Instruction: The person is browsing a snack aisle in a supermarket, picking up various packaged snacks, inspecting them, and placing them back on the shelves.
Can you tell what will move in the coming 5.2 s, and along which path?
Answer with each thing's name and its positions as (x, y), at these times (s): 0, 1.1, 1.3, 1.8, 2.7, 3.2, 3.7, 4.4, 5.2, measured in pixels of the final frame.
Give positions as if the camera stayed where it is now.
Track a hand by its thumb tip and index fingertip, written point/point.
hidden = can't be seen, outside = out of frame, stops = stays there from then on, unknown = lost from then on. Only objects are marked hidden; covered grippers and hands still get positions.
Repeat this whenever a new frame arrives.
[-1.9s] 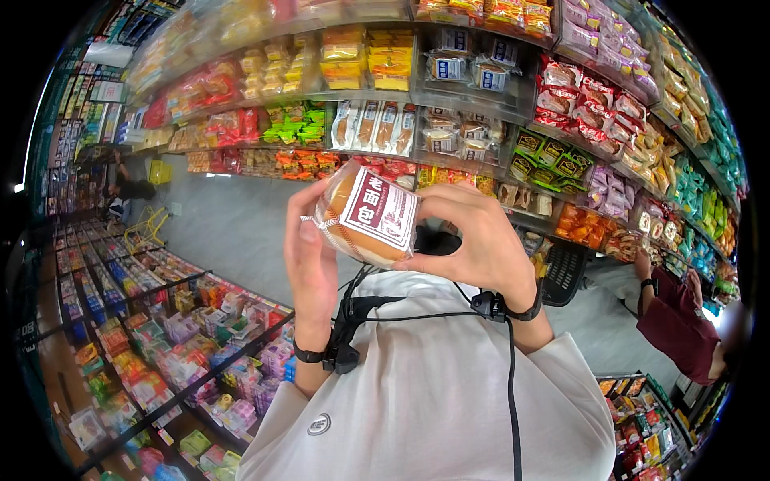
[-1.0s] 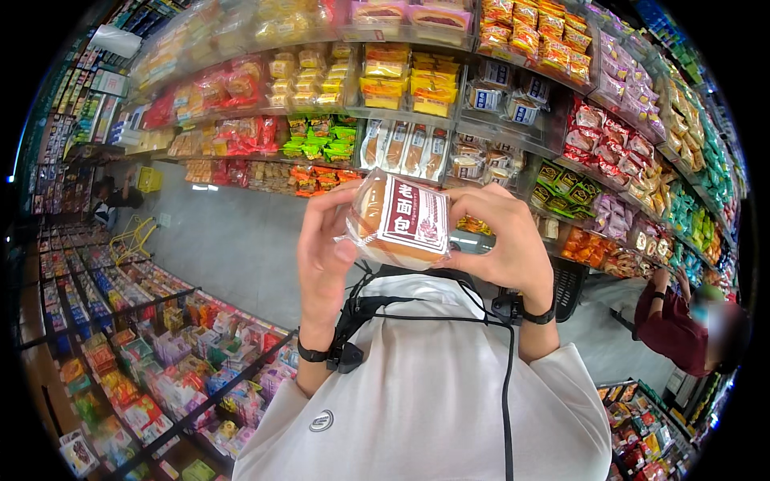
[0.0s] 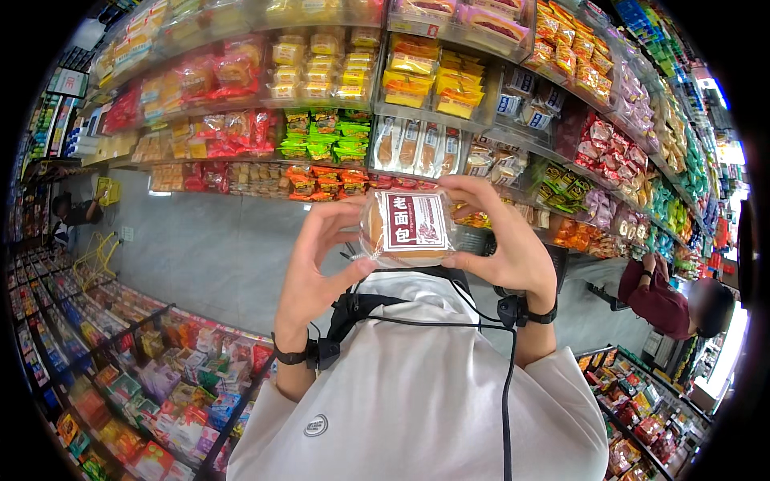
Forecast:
wrapped bread with maroon and white label: (407, 224) (503, 172) (506, 180) (477, 177) stops
left hand: (376, 264)/(358, 208) (416, 210)/(416, 190) (405, 204)/(403, 203) (403, 221)/(402, 221) (474, 215)/(476, 219) (495, 225)/(489, 229) (436, 257)/(430, 264) (231, 337)/(226, 345) (175, 341)/(174, 348)
right hand: (445, 260)/(445, 179) (500, 202)/(504, 169) (504, 197)/(511, 173) (477, 186)/(480, 168) (502, 207)/(500, 202) (481, 262)/(474, 263) (475, 226)/(468, 229) (442, 238)/(438, 241) (335, 120)/(332, 118)

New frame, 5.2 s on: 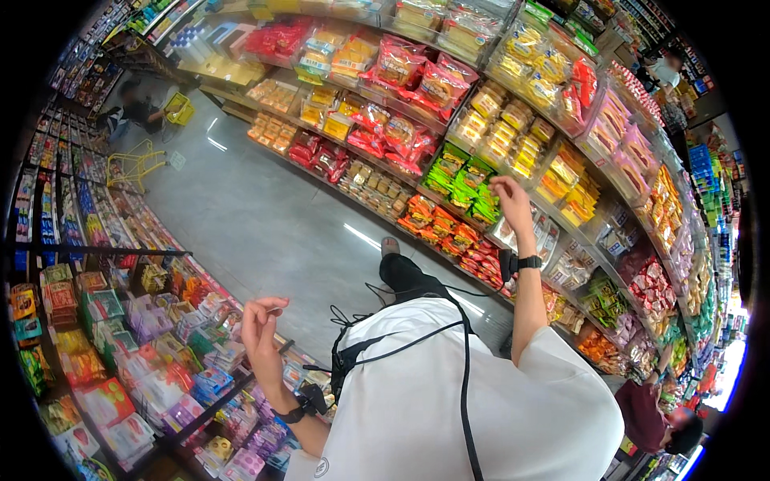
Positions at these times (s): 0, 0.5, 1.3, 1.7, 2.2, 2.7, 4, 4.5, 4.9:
clear snack pack with yellow label: (517, 115) (510, 116) (486, 126) (405, 80) (312, 45) (275, 16) (309, 10) (322, 22) (336, 26)
left hand: (273, 311)/(267, 318) (253, 202)/(244, 208) (263, 95)/(257, 95) (307, 78)/(300, 71) (294, 73)/(290, 68) (261, 50)/(259, 38) (287, 36)/(297, 24) (304, 48)/(310, 34) (310, 52)/(317, 41)
right hand: (499, 183)/(494, 179) (488, 119)/(507, 112) (488, 136)/(502, 134) (418, 103)/(433, 84) (335, 78)/(350, 55) (308, 55)/(331, 27) (340, 68)/(361, 26) (348, 76)/(363, 35) (359, 82)/(375, 40)

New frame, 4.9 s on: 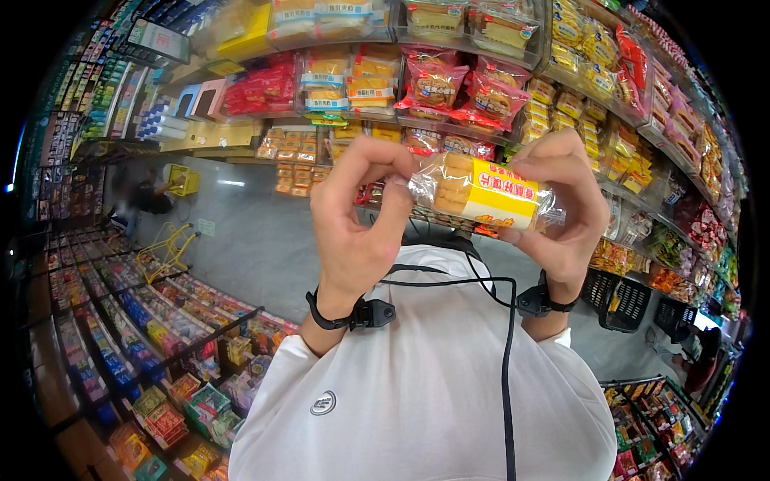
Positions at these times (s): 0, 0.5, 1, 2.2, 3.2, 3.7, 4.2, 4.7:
clear snack pack with yellow label: (485, 192) (521, 197) (537, 211) (505, 197) (552, 182) (561, 149) (558, 107) (564, 108)
left hand: (396, 176)/(403, 160) (432, 183)/(441, 172) (452, 197)/(459, 183) (402, 190)/(410, 187) (399, 194)/(392, 193) (439, 177)/(432, 184) (458, 186)/(455, 188) (486, 185)/(482, 184)
right hand: (499, 229)/(512, 166) (529, 235)/(544, 167) (543, 248)/(563, 177) (516, 235)/(527, 163) (567, 195)/(571, 169) (570, 152)/(577, 143) (544, 98)/(554, 101) (574, 176)/(572, 171)

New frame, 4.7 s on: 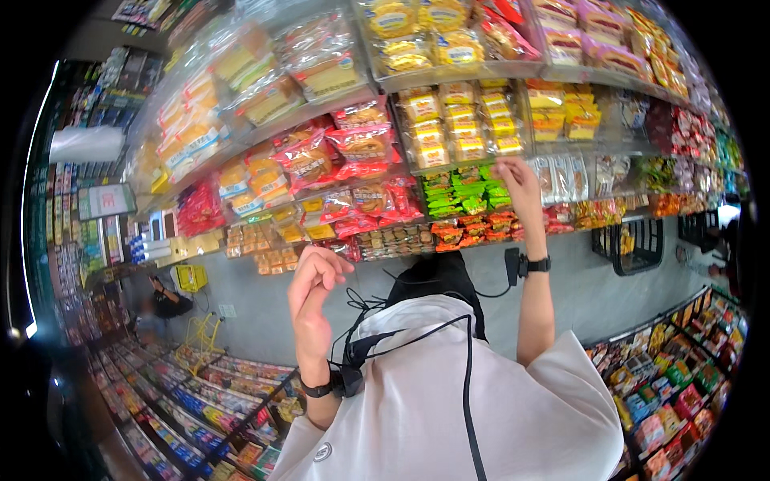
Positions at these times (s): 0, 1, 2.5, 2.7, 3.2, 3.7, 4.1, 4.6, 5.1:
left hand: (330, 284)/(327, 284) (410, 310)/(404, 308) (675, 291)/(677, 295) (683, 270)/(685, 273) (684, 241)/(685, 243) (698, 235)/(697, 237) (696, 182)/(697, 184) (648, 70)/(639, 60) (650, 73)/(643, 60)
right hand: (498, 163)/(496, 157) (480, 346)/(476, 342) (549, 357)/(545, 355) (569, 350)/(565, 347) (606, 307)/(601, 306) (643, 269)/(639, 267) (623, 292)/(619, 289) (628, 290)/(622, 287) (618, 307)/(613, 305)

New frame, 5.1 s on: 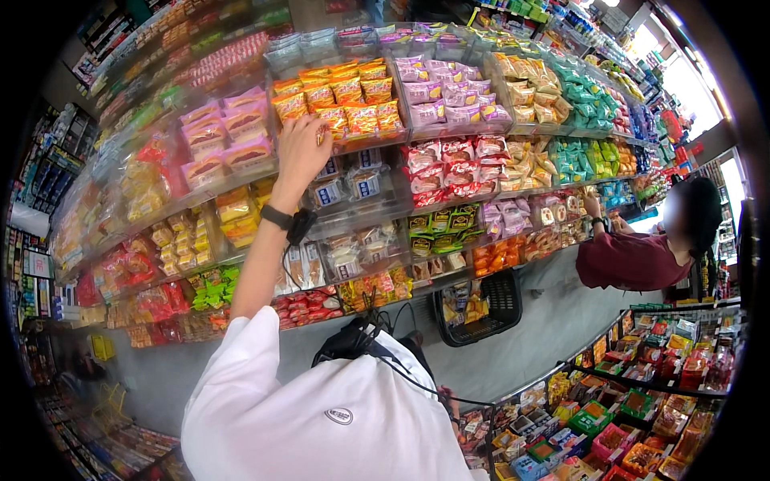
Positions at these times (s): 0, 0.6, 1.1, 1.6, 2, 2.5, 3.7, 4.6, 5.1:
pink-lilac snack packet: (427, 114) (427, 114) (427, 114) (427, 114) (427, 114) (426, 96) (498, 287) (529, 360) (542, 362)
left hand: (332, 133)/(328, 122) (368, 137)/(365, 113) (263, 150)/(264, 139) (265, 151)/(262, 138) (367, 114)/(369, 105) (442, 116)/(434, 109) (506, 285)/(509, 274) (532, 385)/(538, 336) (544, 386)/(552, 344)
right hand: (447, 383)/(442, 382) (451, 376)/(445, 373) (449, 371)/(442, 368) (448, 362)/(444, 362) (448, 368)/(442, 367) (434, 376)/(430, 375) (537, 321)/(545, 305) (522, 385)/(542, 339) (541, 373)/(557, 354)

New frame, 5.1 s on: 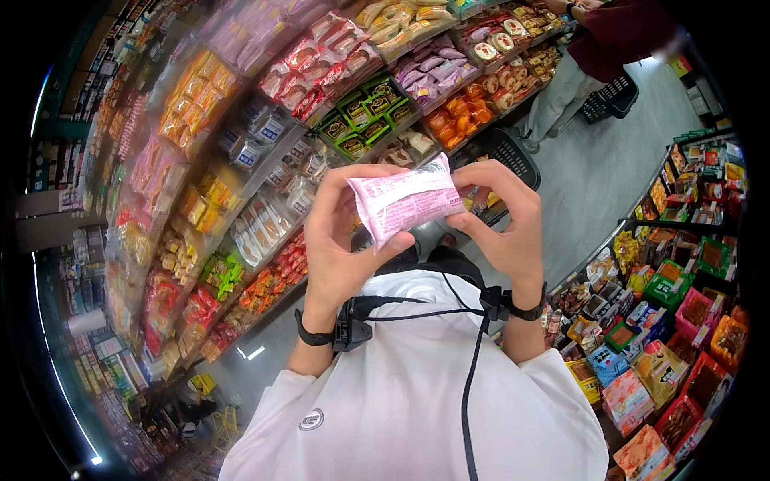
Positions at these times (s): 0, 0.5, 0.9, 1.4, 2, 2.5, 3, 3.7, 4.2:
pink-lilac snack packet: (405, 200) (436, 216) (433, 220) (425, 226) (401, 238) (409, 255) (398, 259) (390, 266) (399, 252)
left hand: (419, 235)/(382, 166) (428, 248)/(409, 175) (428, 248)/(406, 175) (436, 255)/(432, 186) (420, 271)/(418, 201) (435, 293)/(441, 226) (432, 283)/(431, 221) (437, 272)/(413, 213) (440, 283)/(435, 225)
right hand: (442, 219)/(451, 180) (459, 238)/(471, 181) (453, 257)/(469, 198) (460, 237)/(465, 208) (447, 225)/(452, 218) (454, 242)/(462, 236) (446, 246)/(453, 236) (441, 265)/(449, 254) (440, 262)/(457, 249)

